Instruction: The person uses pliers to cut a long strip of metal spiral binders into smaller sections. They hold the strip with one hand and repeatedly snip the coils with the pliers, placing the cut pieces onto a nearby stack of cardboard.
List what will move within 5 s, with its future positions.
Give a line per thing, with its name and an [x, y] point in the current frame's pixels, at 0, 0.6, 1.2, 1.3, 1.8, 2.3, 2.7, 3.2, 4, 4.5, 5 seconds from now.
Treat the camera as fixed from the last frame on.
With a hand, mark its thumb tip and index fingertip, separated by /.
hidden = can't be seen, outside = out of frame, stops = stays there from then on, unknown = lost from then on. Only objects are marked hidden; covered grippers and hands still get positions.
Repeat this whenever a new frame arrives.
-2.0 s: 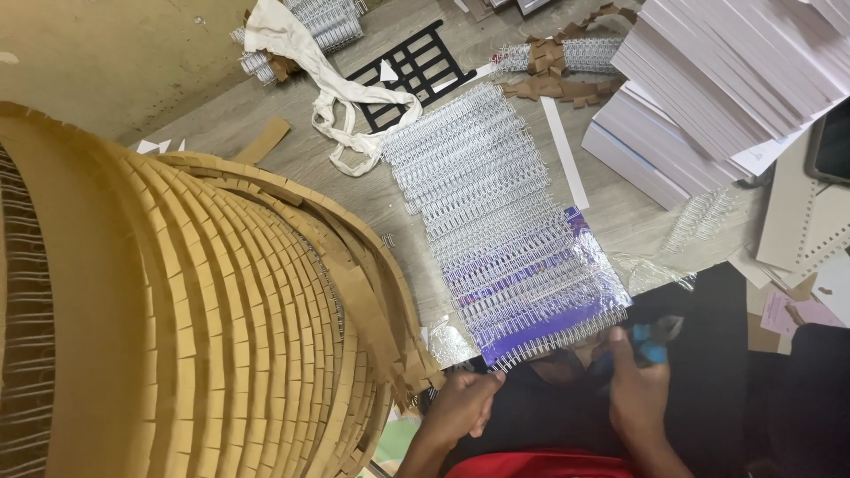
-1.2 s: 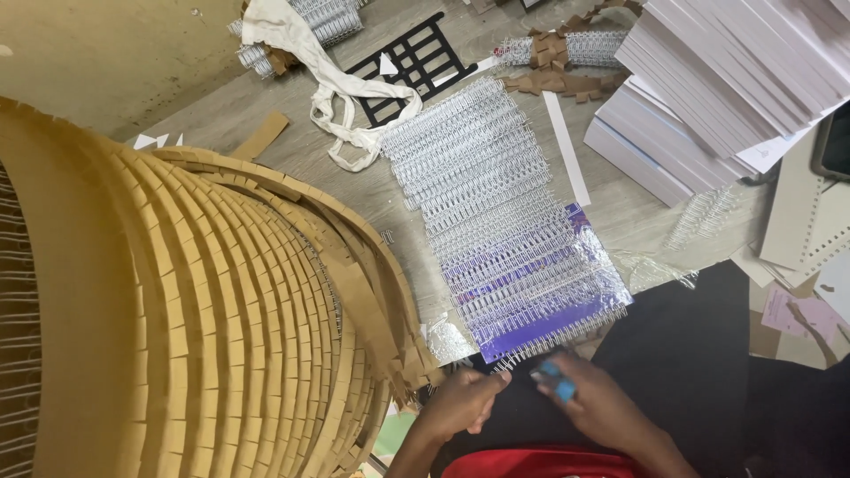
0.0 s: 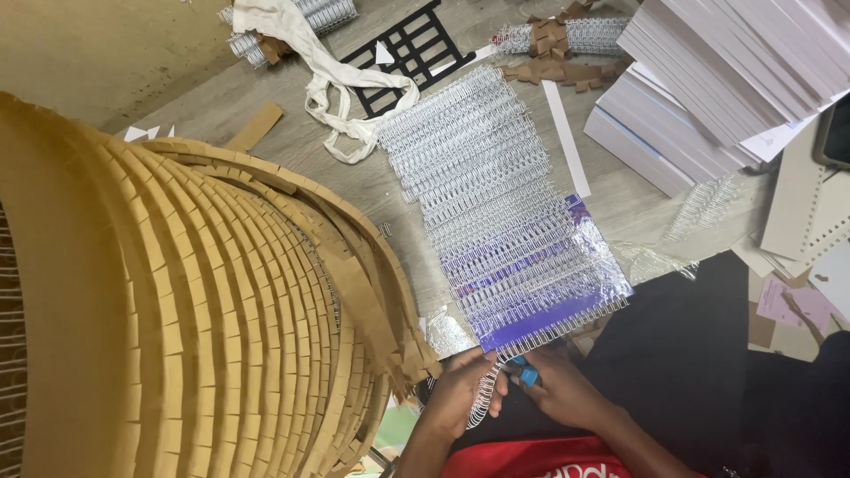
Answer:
blue-handled cutting pliers: [522, 370] [527, 377] [651, 319] [652, 315] [657, 328] [628, 323] [612, 308] [601, 294] [549, 379] [661, 315] [651, 324]
long spiral binding wire strip: [531, 341] [487, 402] [482, 411] [486, 409] [491, 426] [477, 389] [476, 390] [470, 375] [455, 415] [537, 362] [551, 335]
cut spiral wire piece: hidden [566, 321] [558, 332] [557, 332] [568, 347] [543, 320] [539, 300] [530, 288] stops
left hand: [496, 353]/[507, 364] [513, 356]/[513, 368] [500, 355]/[491, 364] [499, 352]/[489, 363] [511, 365]/[515, 356] [490, 347]/[486, 320] [468, 330]/[485, 314] [460, 323]/[484, 309] [561, 391]/[555, 348] [496, 405]/[503, 417] [500, 357]/[481, 394]
right hand: [518, 380]/[520, 380] [512, 377]/[527, 389] [616, 300]/[625, 309] [617, 300]/[622, 305] [622, 305]/[620, 312] [595, 314]/[584, 310] [582, 306]/[570, 297] [574, 295]/[560, 282] [527, 395]/[526, 394] [618, 310]/[634, 311] [622, 309]/[623, 320]

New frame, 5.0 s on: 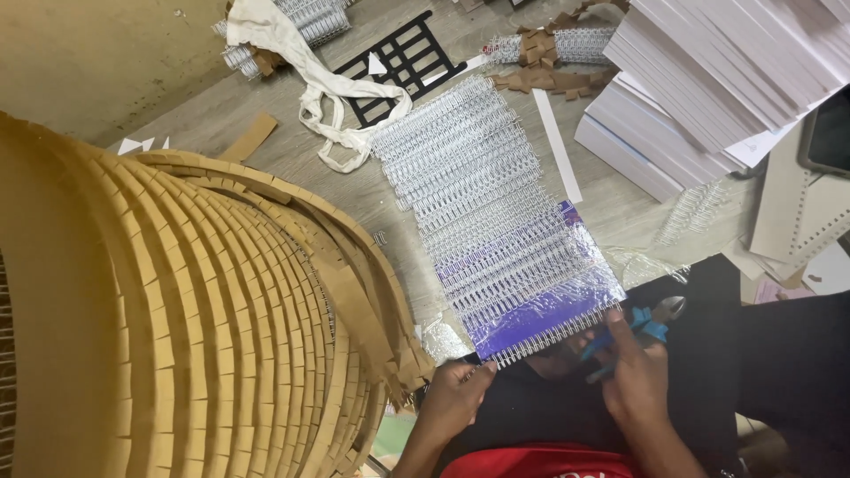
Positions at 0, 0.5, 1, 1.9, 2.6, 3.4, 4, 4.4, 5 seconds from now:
blue-handled cutting pliers: [643, 327] [527, 373] [520, 376] [642, 322] [648, 326] [555, 356] [653, 315] [651, 319] [657, 325]
long spiral binding wire strip: [545, 340] [541, 341] [523, 349] [484, 419] [474, 394] [433, 415] [539, 372] [536, 347] [547, 339]
cut spiral wire piece: hidden hidden hidden [552, 335] [555, 349] [527, 307] stops
left hand: [494, 362]/[476, 399] [493, 362]/[482, 352] [491, 357]/[493, 351] [502, 369]/[494, 371] [507, 375]/[513, 357] [490, 354]/[506, 338] [500, 425]/[501, 443] [482, 390]/[491, 383] [500, 362]/[483, 398]
right hand: [614, 312]/[615, 323] [540, 387]/[532, 376] [517, 384]/[516, 379] [604, 307]/[607, 314] [615, 312]/[615, 317] [524, 378]/[520, 364] [612, 313]/[623, 308] [614, 311]/[628, 305] [622, 312]/[626, 317]

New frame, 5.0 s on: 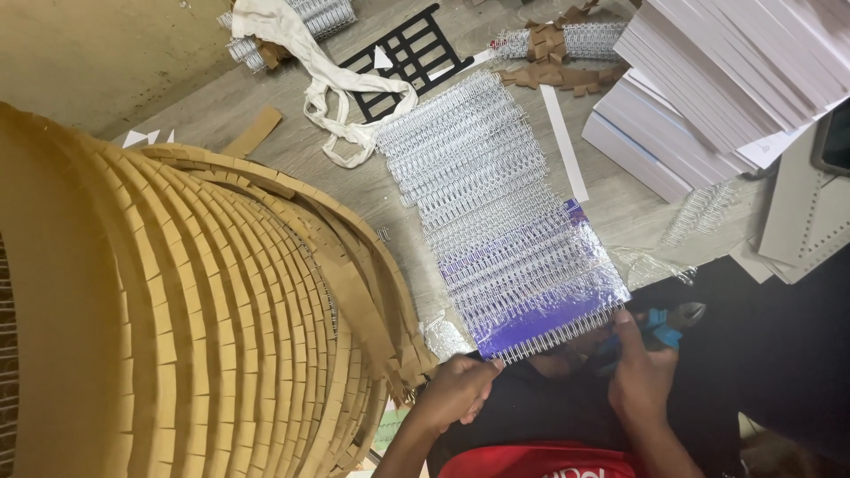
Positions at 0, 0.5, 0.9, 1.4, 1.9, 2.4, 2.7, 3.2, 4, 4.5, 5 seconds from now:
blue-handled cutting pliers: [660, 328] [531, 372] [520, 376] [567, 370] [638, 322] [648, 331] [625, 321] [563, 351] [526, 407] [524, 383] [521, 382]
long spiral binding wire strip: [549, 340] [535, 343] [522, 352] [483, 416] [484, 416] [464, 378] [461, 371] [430, 427] [483, 430] [461, 411] [453, 410]
cut spiral wire piece: hidden hidden hidden [562, 334] [552, 336] [540, 325] [532, 311] [529, 301] stops
left hand: [501, 362]/[483, 398] [496, 355]/[506, 372] [494, 355]/[497, 358] [506, 366]/[502, 371] [494, 354]/[494, 358] [486, 359]/[481, 330] [483, 347]/[483, 320] [502, 361]/[518, 354] [489, 442]/[488, 401] unknown
right hand: [625, 314]/[629, 319] [542, 387]/[527, 371] [512, 382]/[522, 389] [539, 369]/[544, 366] [607, 308]/[608, 311] [614, 317]/[599, 311] [593, 312]/[576, 298] [529, 368]/[524, 359] [503, 432]/[504, 423] [505, 410]/[506, 407] [503, 408]/[502, 404]

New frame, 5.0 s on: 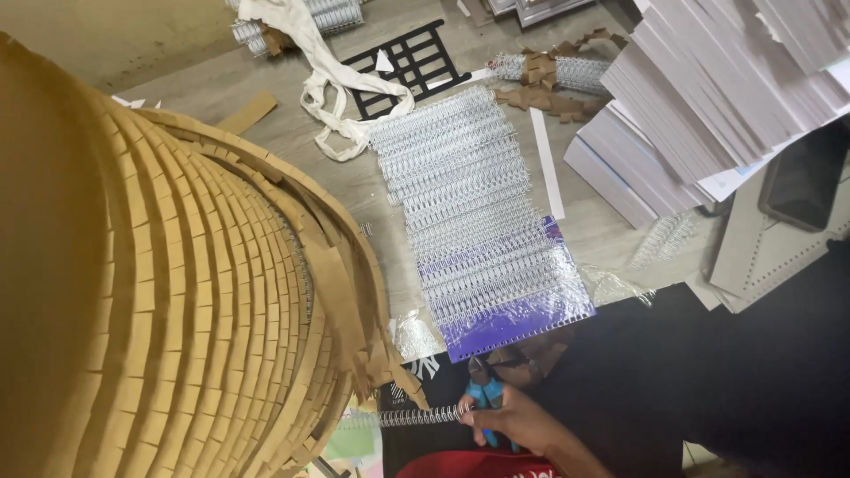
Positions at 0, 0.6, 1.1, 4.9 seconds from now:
long spiral binding wire strip: [414, 417] [454, 423] [454, 426] hidden
pile of cut spiral wires: [467, 212] [458, 204] [458, 187] [457, 182]
right hand: [463, 418]/[462, 414] [455, 426]/[461, 431] [454, 428]/[460, 432] unknown

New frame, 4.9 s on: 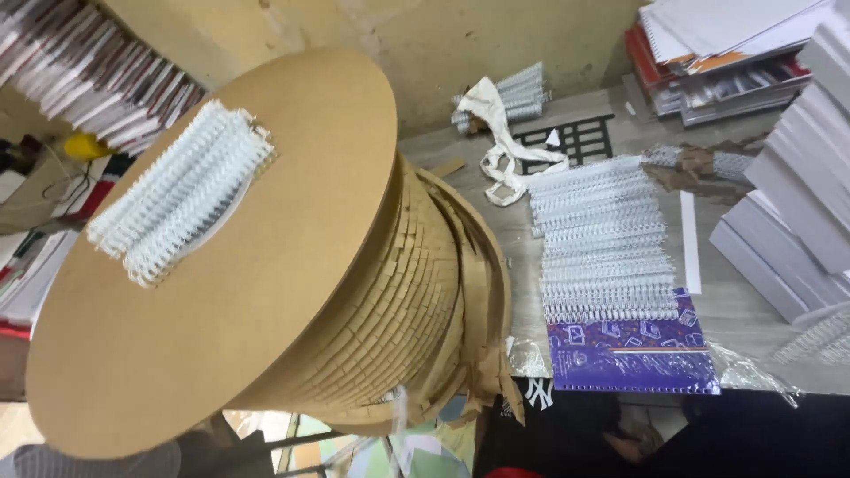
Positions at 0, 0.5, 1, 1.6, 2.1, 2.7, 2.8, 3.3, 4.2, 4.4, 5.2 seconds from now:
blue-handled cutting pliers: hidden [458, 471] [689, 454] [715, 421] [705, 424] [630, 440] [600, 437] [583, 429] [723, 416] [722, 424] [636, 376]
long spiral binding wire strip: hidden hidden [626, 468] [601, 406] [612, 394] [608, 394] [605, 394] [600, 396] [547, 434] [491, 424] [498, 383]
cut spiral wire piece: hidden hidden hidden hidden hidden hidden hidden hidden [636, 408] [624, 423] [603, 324]

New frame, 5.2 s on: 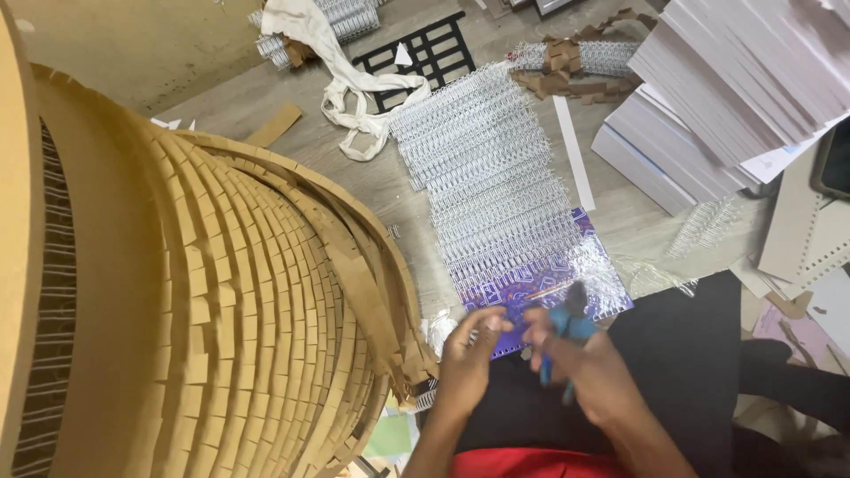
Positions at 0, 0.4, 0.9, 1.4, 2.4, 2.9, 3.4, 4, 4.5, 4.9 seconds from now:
blue-handled cutting pliers: [568, 325] [634, 344] [649, 330] [651, 329] [632, 338] [628, 336] [627, 337] [561, 375] [519, 380] [517, 384]
long spiral binding wire strip: [428, 396] [532, 371] [538, 349] [549, 344] [542, 342] [536, 347] [546, 342] [552, 342] [540, 347] [540, 346]
left hand: [496, 323]/[509, 313] [502, 419]/[490, 429] [484, 366]/[475, 392] [501, 360]/[484, 402] [500, 368]/[489, 358] [493, 369]/[483, 362] [496, 355]/[480, 392] [502, 360]/[492, 404] [493, 358]/[484, 358] [510, 362]/[509, 369]
right hand: [533, 339]/[524, 324] [592, 341]/[595, 338] [612, 318]/[625, 314] [624, 313]/[636, 320] [599, 327]/[609, 331] [597, 326]/[612, 328] [600, 323]/[608, 331] [547, 372]/[549, 365] [519, 388]/[526, 388] [505, 387]/[523, 401]

